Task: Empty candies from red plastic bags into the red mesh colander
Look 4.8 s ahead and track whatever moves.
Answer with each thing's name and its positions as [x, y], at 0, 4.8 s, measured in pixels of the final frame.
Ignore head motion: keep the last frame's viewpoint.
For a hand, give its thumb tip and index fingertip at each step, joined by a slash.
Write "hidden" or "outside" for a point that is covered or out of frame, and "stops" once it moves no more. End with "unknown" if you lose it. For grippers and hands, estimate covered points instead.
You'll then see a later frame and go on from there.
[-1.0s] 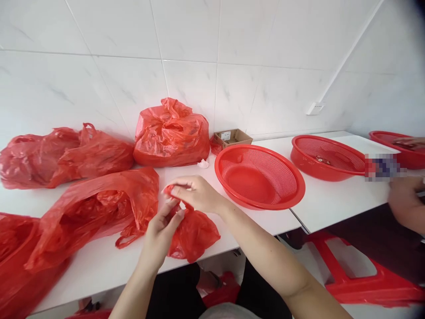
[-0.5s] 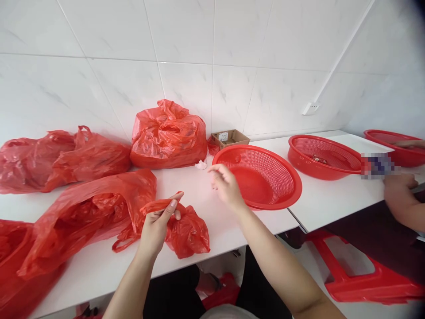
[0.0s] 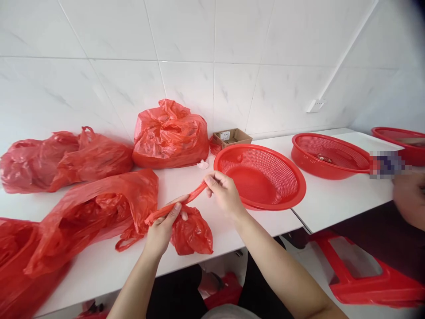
red mesh colander: [331, 157] [283, 190]
left hand: [180, 203]/[186, 198] [254, 220]/[256, 210]
right hand: [202, 180]/[201, 189] [332, 203]/[330, 199]

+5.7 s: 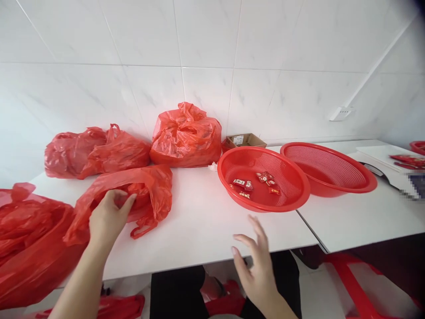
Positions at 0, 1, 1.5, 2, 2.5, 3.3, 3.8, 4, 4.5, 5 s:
small red plastic bag: hidden [97, 222] [107, 234] [118, 247] [198, 243] [204, 233] [223, 244] [232, 267] [224, 257] [224, 234]
large red plastic bag of spare bags: [126, 199] [130, 214] [124, 208] [133, 186] [140, 186] stops
handful of red and white wrapped candies: [242, 184] [242, 184] [242, 184] [242, 184] [242, 184] [242, 184] [242, 184] [242, 184] [251, 183] [255, 194]
left hand: [139, 193]/[130, 193] [90, 212]/[100, 201] unknown
right hand: [240, 246]/[237, 235] [179, 217]/[177, 202] [165, 221]/[157, 201] [165, 195]/[170, 178] [212, 235]/[211, 232] [248, 243]/[231, 234] [265, 222]/[252, 210] [251, 185]/[245, 175] [256, 189]/[249, 187] [260, 203]/[252, 197]

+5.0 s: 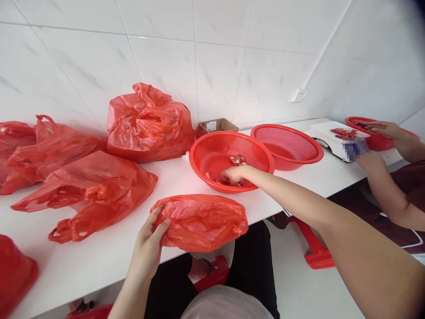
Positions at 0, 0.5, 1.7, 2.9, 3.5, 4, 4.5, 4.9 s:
handful of red and white wrapped candies: [229, 179] [195, 219] [198, 217] stops
red and gold wrapped candies: [216, 181] [216, 181] [213, 175] [183, 229] stops
small red wrapped candies: [246, 172] [246, 172] [246, 172] [246, 172] [245, 170] [240, 166] [194, 199] [192, 203]
left hand: [170, 214]/[164, 203] [174, 218]/[167, 205] [164, 234]/[157, 215] [167, 230]/[158, 209] stops
right hand: [234, 187]/[226, 182] [198, 210]/[192, 205] [214, 183]/[211, 179] [192, 208]/[182, 192] [244, 177]/[238, 163] [240, 175]/[240, 170] [192, 206]/[187, 205] [212, 162]/[208, 156]

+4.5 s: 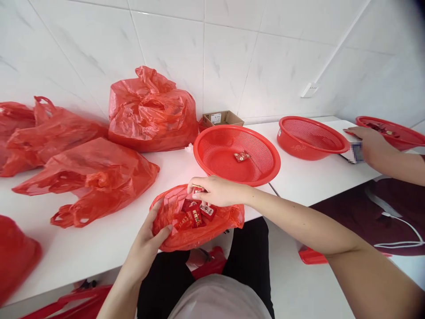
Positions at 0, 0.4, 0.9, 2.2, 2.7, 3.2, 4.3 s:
small red plastic bag: [197, 218] [196, 217] [194, 217] [186, 213] [184, 236] [193, 233] [170, 247]
left hand: [172, 219]/[162, 198] [170, 221]/[160, 199] [165, 222]/[158, 201] [122, 226]/[128, 215] [134, 199]/[130, 177] [129, 210]/[128, 202] unknown
right hand: [194, 198]/[189, 197] [216, 155]/[211, 149] [235, 167]/[236, 165] [247, 189]/[243, 193] [217, 234]/[204, 225] [240, 231]/[231, 232] [178, 177]/[169, 192]

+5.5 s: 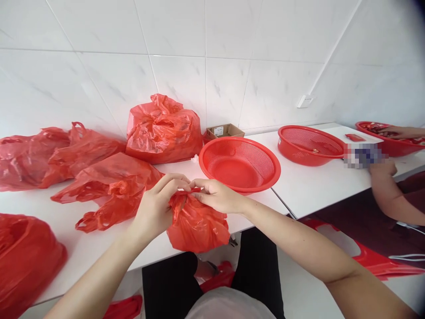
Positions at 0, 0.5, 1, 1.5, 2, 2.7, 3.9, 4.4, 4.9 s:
small red plastic bag: [197, 224] [191, 209] [196, 227] [198, 231] [197, 229] [199, 222] [197, 225] [196, 224] [200, 230]
left hand: [181, 194]/[190, 191] [148, 217]/[156, 213] [185, 214]/[188, 217] [192, 218]/[197, 210] [199, 215]/[202, 209] [169, 242]/[175, 246] [202, 218]/[201, 217] [192, 218]/[190, 219] [197, 218]/[199, 208]
right hand: [192, 194]/[184, 194] [227, 182]/[230, 193] [209, 207]/[207, 205] [207, 208]/[206, 209] [205, 207]/[204, 208] [225, 202]/[220, 201] [210, 219]/[209, 213] [205, 224]/[198, 213] [201, 217]/[199, 214]

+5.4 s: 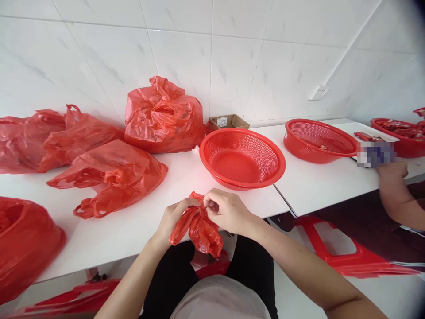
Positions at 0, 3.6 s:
left hand: [195, 213]/[199, 208] [187, 184]/[183, 179]
right hand: [213, 210]/[205, 209] [313, 156]/[326, 148]

